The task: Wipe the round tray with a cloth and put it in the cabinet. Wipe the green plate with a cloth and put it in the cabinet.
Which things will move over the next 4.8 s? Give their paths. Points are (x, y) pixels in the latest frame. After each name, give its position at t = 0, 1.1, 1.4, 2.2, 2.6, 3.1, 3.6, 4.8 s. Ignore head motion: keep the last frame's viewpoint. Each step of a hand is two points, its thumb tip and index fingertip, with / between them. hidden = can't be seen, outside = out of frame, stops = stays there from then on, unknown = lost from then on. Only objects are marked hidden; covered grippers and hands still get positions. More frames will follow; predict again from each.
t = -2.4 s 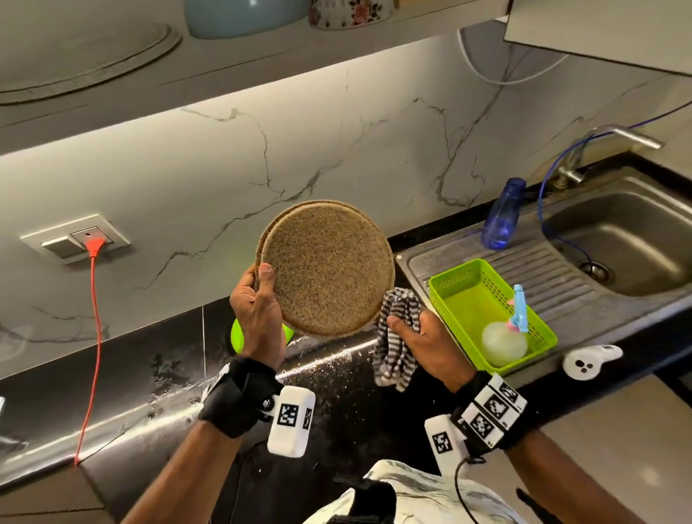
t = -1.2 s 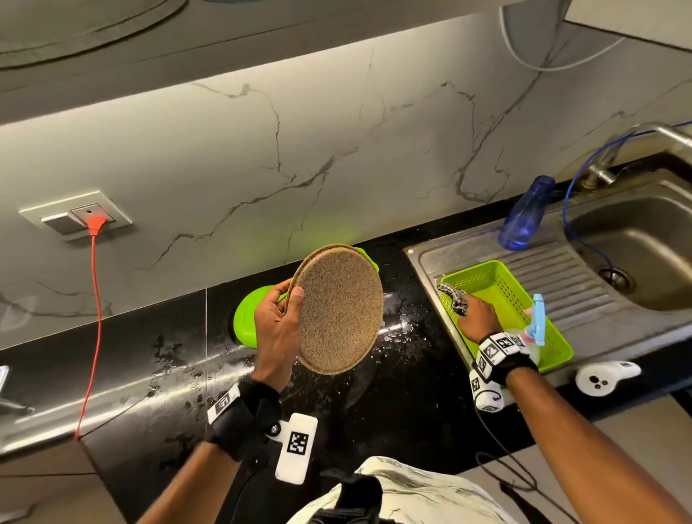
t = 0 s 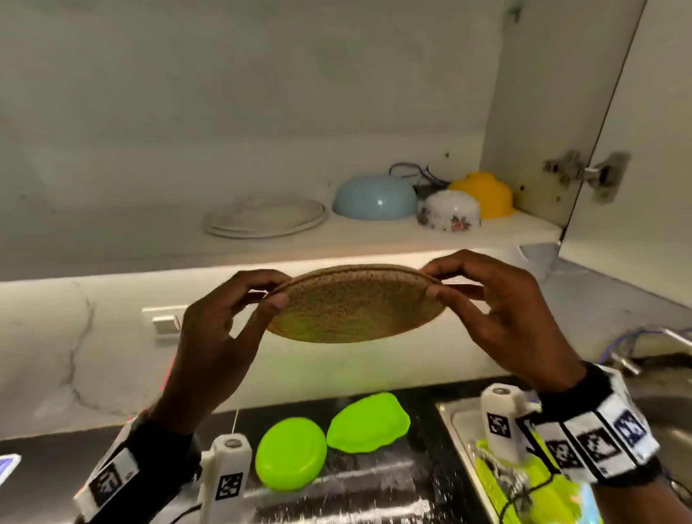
round brown speckled tray: (355, 304) (259, 215) (255, 211) (261, 210) (259, 209) (267, 210) stops
round green plate: (291, 453) (291, 453) (291, 453) (291, 453) (291, 453) (291, 453) (290, 447) (294, 475)
left hand: (282, 297)/(290, 286) (177, 261)/(181, 252) (174, 261)/(178, 253) (172, 264)/(175, 254) (170, 267)/(172, 253) (229, 383)/(239, 380) (268, 458)/(256, 450) (258, 495)/(259, 490)
right hand: (434, 287)/(425, 277) (273, 227)/(263, 223) (260, 234)/(255, 225) (264, 234)/(254, 223) (266, 232)/(250, 219) (307, 387)/(289, 387) (314, 472)/(316, 461) (318, 475)/(316, 468)

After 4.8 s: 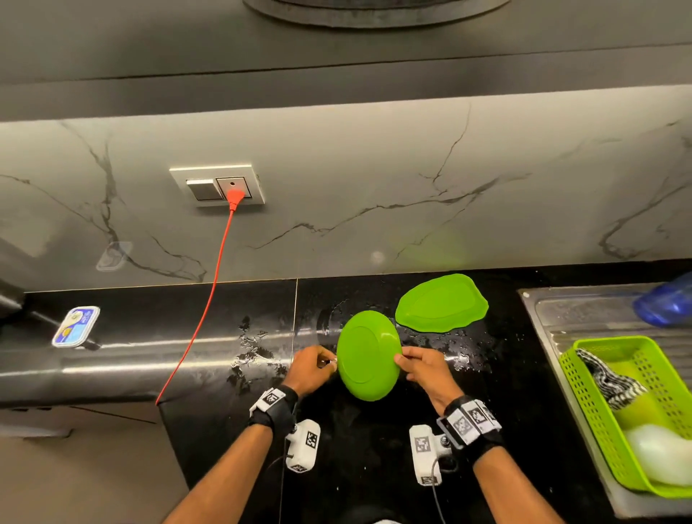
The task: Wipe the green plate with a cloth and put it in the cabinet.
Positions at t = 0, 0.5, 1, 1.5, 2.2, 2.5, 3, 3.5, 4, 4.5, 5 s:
black and white checkered cloth: (612, 381) (612, 381) (612, 381) (604, 369) (599, 338) (555, 346) (566, 331) (583, 313) (551, 357) (557, 363) (526, 338)
round green plate: (369, 354) (444, 380) (521, 390) (540, 380) (548, 371) (551, 371) (587, 402) (591, 387) (529, 323) (539, 324) (579, 298)
left hand: (332, 368)/(333, 363) (383, 356)/(387, 348) (489, 388)/(486, 371) (517, 377)/(511, 366) (522, 357)/(511, 345) (535, 353)/(524, 340) (564, 367)/(564, 343) (550, 350)/(554, 323) (484, 300)/(480, 286) (494, 302)/(492, 289) (521, 294)/(536, 304)
right hand: (396, 360)/(393, 353) (478, 373)/(474, 362) (572, 393)/(566, 376) (617, 384)/(644, 367) (638, 356)/(645, 349) (559, 395)/(569, 355) (584, 346)/(574, 304) (604, 315)/(590, 280) (551, 392)/(553, 344) (557, 403)/(552, 350) (537, 382)/(523, 327)

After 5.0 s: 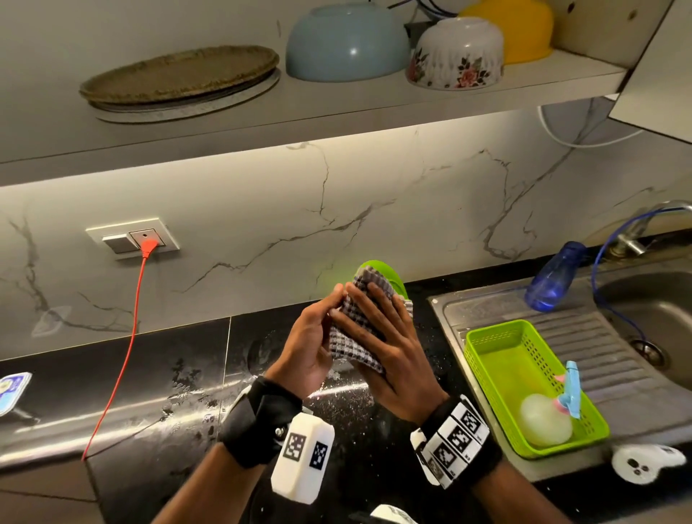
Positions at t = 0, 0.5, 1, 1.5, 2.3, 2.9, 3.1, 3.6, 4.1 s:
black and white checkered cloth: (362, 322) (390, 286) (370, 319) (385, 319) (411, 276) (374, 348) (363, 343) (403, 320) (413, 376)
round green plate: (377, 281) (368, 338) (357, 311) (362, 309) (373, 320) (350, 305) (350, 298) (377, 345) (380, 330)
left hand: (340, 285)/(367, 294) (376, 325)/(385, 303) (342, 300)/(347, 288) (350, 299)/(356, 283) (344, 305)/(353, 284) (321, 288)/(325, 278) (331, 293)/(335, 284) (377, 330)/(383, 311) (389, 374)/(410, 356)
right hand: (351, 349)/(339, 309) (386, 282)/(388, 254) (354, 343)/(356, 295) (366, 340)/(373, 292) (406, 276)/(402, 239) (349, 379)/(353, 329) (339, 367)/(348, 311) (403, 292)/(378, 293) (429, 321)/(405, 331)

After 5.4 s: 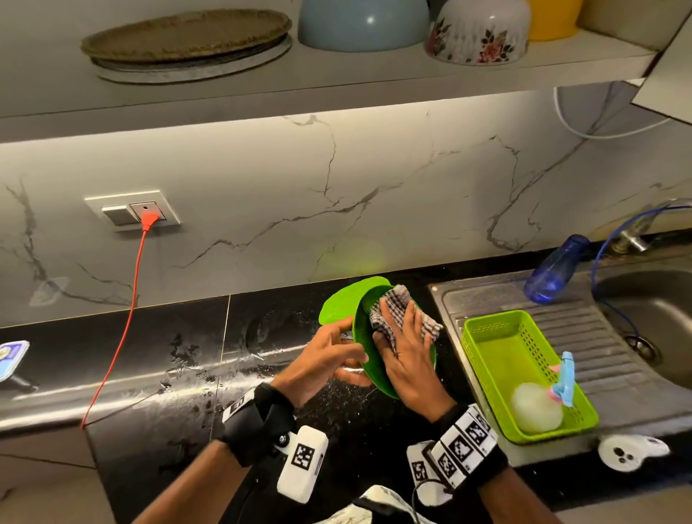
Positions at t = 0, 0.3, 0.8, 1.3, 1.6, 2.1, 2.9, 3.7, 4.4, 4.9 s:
black and white checkered cloth: (402, 314) (365, 307) (361, 349) (389, 299) (357, 317) (363, 354) (418, 339) (366, 330) (404, 342) (414, 335)
round green plate: (387, 344) (391, 329) (361, 305) (387, 332) (376, 322) (369, 318) (372, 334) (397, 340) (367, 316) (375, 321)
left hand: (369, 356)/(380, 326) (351, 342)/(367, 322) (321, 293)/(338, 286) (353, 311)/(355, 278) (336, 305)/(343, 272) (325, 306)/(339, 308) (332, 311)/(337, 282) (343, 313)/(357, 297) (338, 317)/(328, 284) (349, 328)/(340, 285)
right hand: (376, 332)/(381, 297) (352, 330)/(353, 290) (365, 372)/(349, 346) (371, 322)/(371, 285) (352, 344)/(340, 308) (375, 375)/(354, 358) (424, 356)/(416, 336) (371, 364)/(362, 319) (404, 369)/(390, 339) (414, 352)/(406, 330)

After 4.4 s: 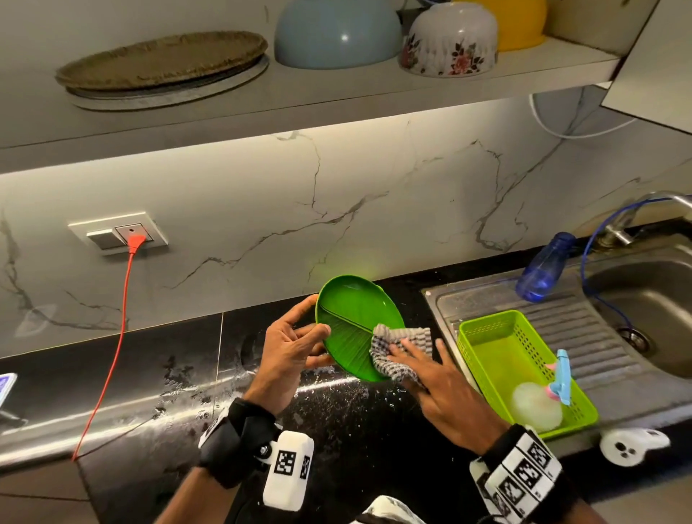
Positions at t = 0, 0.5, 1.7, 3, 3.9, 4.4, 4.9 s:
black and white checkered cloth: (399, 351) (410, 343) (360, 307) (407, 316) (373, 360) (386, 357) (508, 326)
round green plate: (360, 327) (368, 332) (384, 338) (365, 357) (353, 322) (365, 316) (378, 341)
left hand: (331, 330)/(319, 298) (342, 341)/(331, 297) (347, 332)/(345, 294) (336, 344)/(342, 312) (328, 328)/(321, 297) (344, 341)/(334, 309) (348, 341)/(340, 317)
right hand: (400, 379)/(384, 349) (410, 360)/(401, 339) (359, 328)/(360, 287) (428, 296)/(418, 284) (392, 398)/(359, 362) (396, 355)/(386, 344) (508, 323)/(510, 315)

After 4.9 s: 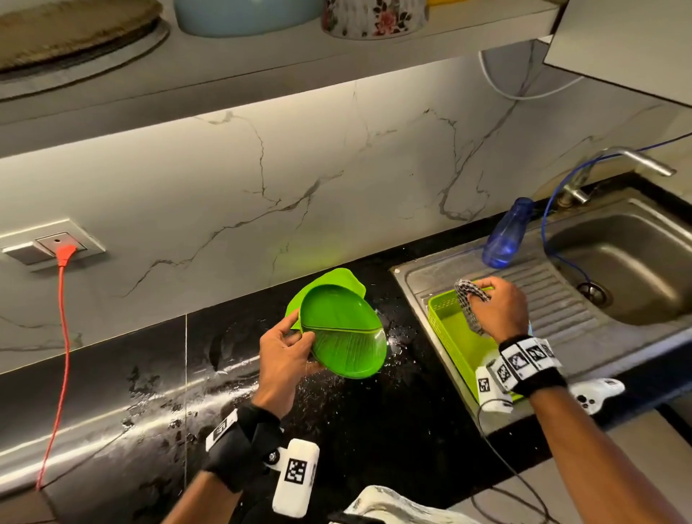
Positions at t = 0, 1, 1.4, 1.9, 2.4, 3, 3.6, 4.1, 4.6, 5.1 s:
black and white checkered cloth: (470, 300) (442, 320) hidden hidden hidden hidden hidden hidden hidden hidden
round green plate: (343, 331) (320, 306) (176, 209) hidden hidden outside outside outside outside outside
left hand: (311, 335)/(302, 310) (279, 322)/(271, 284) (52, 249)/(26, 180) outside outside outside outside outside outside outside
right hand: (472, 296)/(473, 288) (359, 294)/(363, 274) (266, 174)/(283, 169) unknown

